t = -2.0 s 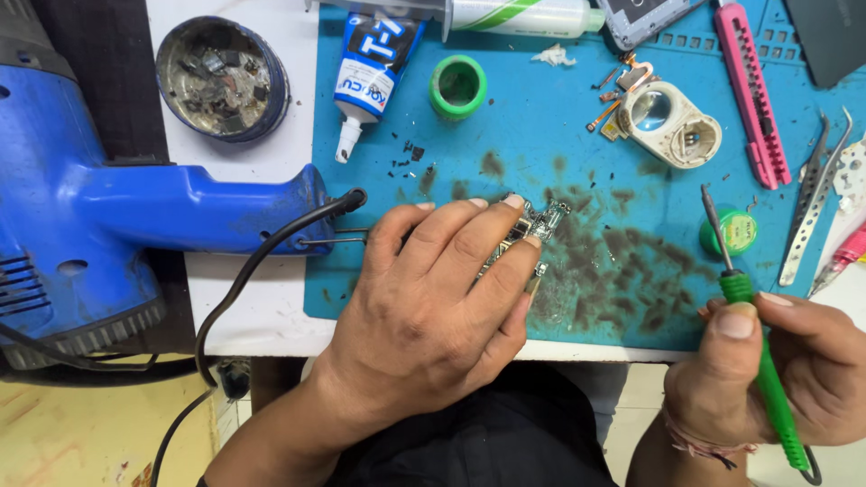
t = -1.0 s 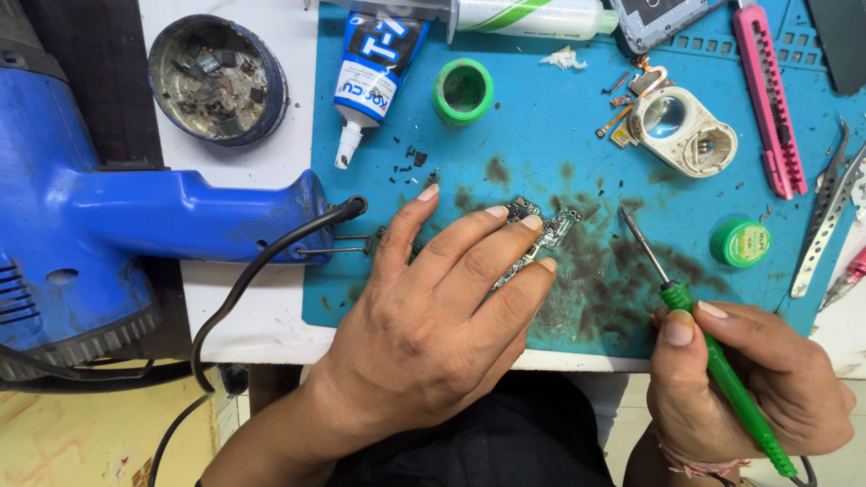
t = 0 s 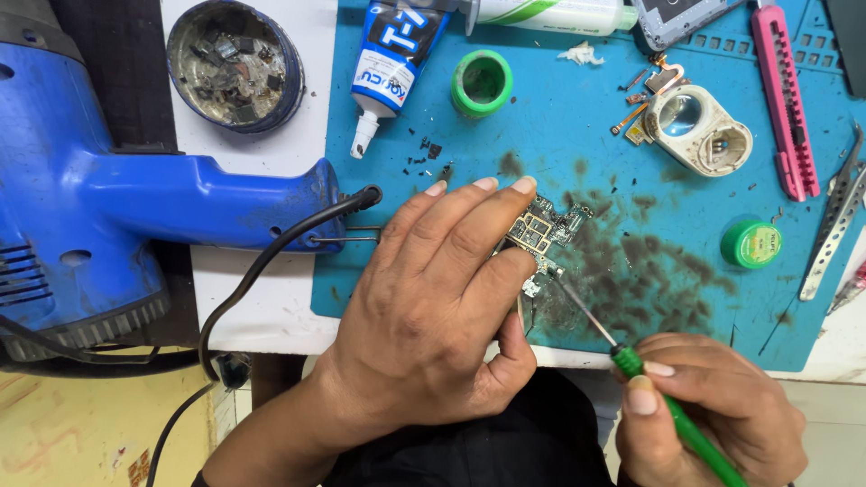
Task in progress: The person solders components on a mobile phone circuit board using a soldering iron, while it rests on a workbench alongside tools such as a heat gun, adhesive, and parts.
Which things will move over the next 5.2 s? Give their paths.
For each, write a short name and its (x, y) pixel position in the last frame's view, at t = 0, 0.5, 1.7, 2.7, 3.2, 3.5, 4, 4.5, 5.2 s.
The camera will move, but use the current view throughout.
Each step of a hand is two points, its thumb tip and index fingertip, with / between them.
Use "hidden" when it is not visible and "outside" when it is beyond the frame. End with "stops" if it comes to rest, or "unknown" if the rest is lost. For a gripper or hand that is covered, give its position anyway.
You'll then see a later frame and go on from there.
green-handled soldering iron: (647, 386) (620, 380) (618, 377) (619, 377) (617, 378) (619, 379) (617, 378) (624, 381) (660, 374)
left hand: (511, 311)/(520, 256) (509, 308)/(516, 256) (509, 309)/(516, 258) (512, 309)/(517, 256) (510, 307)/(518, 258) (511, 308)/(519, 258) (510, 305)/(518, 258) (514, 305)/(521, 255) (550, 311)/(535, 236)
right hand: (644, 371)/(672, 368) (616, 369)/(644, 365) (608, 365)/(637, 364) (611, 366)/(636, 364) (609, 366)/(638, 365) (608, 367)/(637, 366) (607, 366)/(636, 365) (616, 372)/(645, 368) (659, 375)/(700, 372)

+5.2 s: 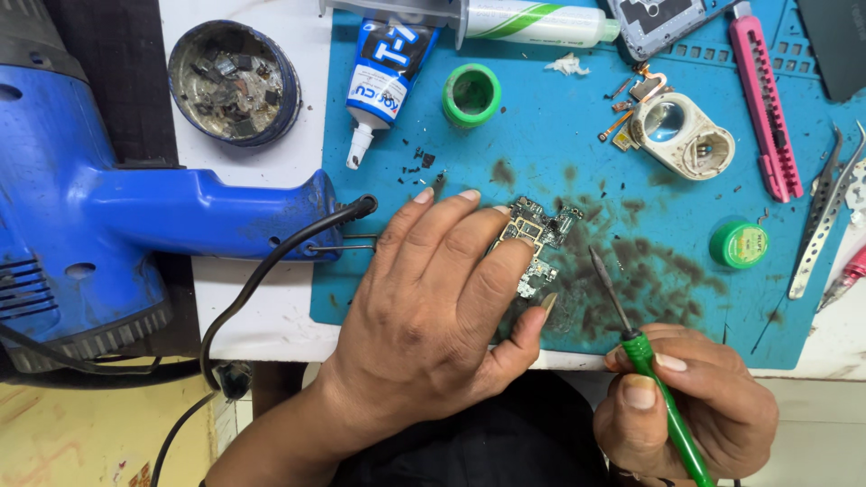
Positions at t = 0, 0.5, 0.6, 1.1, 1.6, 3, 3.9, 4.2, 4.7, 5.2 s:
green-handled soldering iron: (647, 369) (652, 368) (654, 365) (653, 369) (677, 373) (629, 370) stops
left hand: (538, 312)/(520, 239) (521, 318)/(543, 257) (521, 322)/(544, 259) (527, 317)/(533, 256) (524, 312)/(521, 270) (520, 311)/(512, 275) stops
right hand: (646, 370)/(685, 366) (651, 371)/(689, 361) (657, 378)/(695, 359) (645, 362)/(692, 360) (664, 377)/(694, 358) (616, 358)/(643, 348) (617, 360)/(642, 350) (613, 359)/(640, 348) (621, 356)/(646, 349) (620, 354)/(648, 349)

